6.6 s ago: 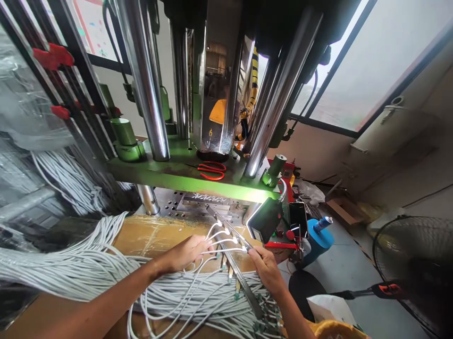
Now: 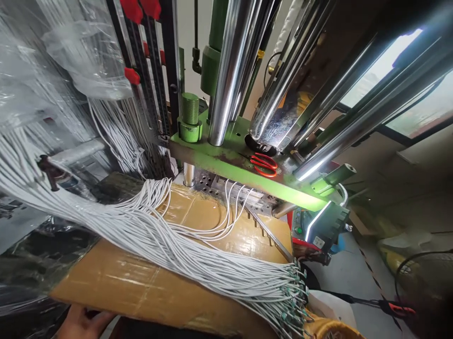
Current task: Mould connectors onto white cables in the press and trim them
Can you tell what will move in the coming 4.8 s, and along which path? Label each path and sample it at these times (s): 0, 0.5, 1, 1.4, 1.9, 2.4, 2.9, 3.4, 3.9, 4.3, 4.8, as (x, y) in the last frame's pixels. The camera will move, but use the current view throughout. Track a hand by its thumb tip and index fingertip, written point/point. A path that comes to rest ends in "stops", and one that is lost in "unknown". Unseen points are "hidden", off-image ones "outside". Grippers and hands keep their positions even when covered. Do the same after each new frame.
metal jig bar with pins: (270, 233) (270, 233) (270, 233) (270, 233) (270, 233) (270, 233) (270, 233) (265, 228) (249, 240) stops
small bunch of white cables: hidden hidden hidden hidden (228, 263) (229, 288) (247, 299) (225, 267) (232, 277) (235, 280) (237, 283)

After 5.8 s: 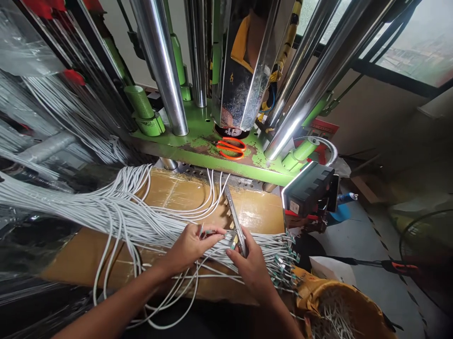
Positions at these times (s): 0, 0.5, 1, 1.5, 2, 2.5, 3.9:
metal jig bar with pins: (235, 219) (236, 219) (236, 221) (235, 219) (235, 221) (235, 221) (245, 225)
small bunch of white cables: (207, 237) (214, 235) (208, 225) (213, 225) (197, 224) (207, 221) (219, 218)
left hand: (222, 235)/(225, 234) (222, 233)/(232, 229) (222, 221)/(223, 222) (224, 219)/(228, 226) (200, 206)/(194, 193) (212, 203)/(218, 192) (227, 215)/(240, 207)
right hand: (229, 249)/(237, 226) (230, 249)/(236, 226) (230, 249)/(235, 227) (230, 247)/(236, 225) (230, 249)/(236, 226) (230, 248)/(236, 226) (253, 257)/(252, 231)

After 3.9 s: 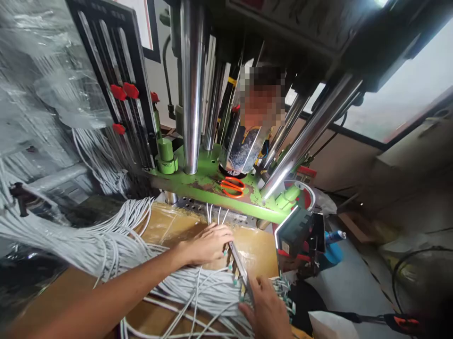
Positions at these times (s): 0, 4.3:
small bunch of white cables: (215, 215) (145, 214)
small bunch of white cables: (214, 258) (213, 274)
left hand: (223, 255)/(236, 246) (160, 198)/(160, 194)
right hand: (248, 307)/(247, 275) (255, 305)/(250, 297)

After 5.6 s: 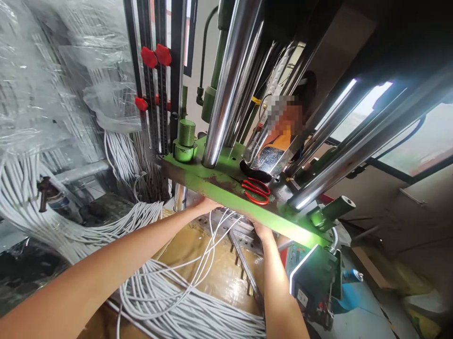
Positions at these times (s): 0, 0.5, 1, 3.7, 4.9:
small bunch of white cables: hidden (222, 224) (222, 226) (216, 238) (216, 238)

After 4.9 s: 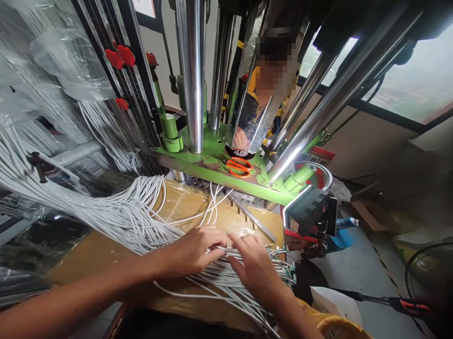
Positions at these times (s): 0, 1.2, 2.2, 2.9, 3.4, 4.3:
metal jig bar with pins: (252, 218) (246, 218) (235, 229) (237, 233) (238, 231) (240, 231)
small bunch of white cables: (225, 249) (211, 263) (224, 265) (212, 247) (221, 251) (220, 252)
left hand: (221, 248)/(220, 253) (215, 269)/(218, 277) (217, 264)/(234, 262) (224, 248)/(221, 251) (221, 246)/(232, 246) (217, 247)/(229, 247)
right hand: (237, 255)/(233, 234) (260, 243)/(255, 236) (237, 260)/(239, 238) (231, 262)/(237, 241) stops

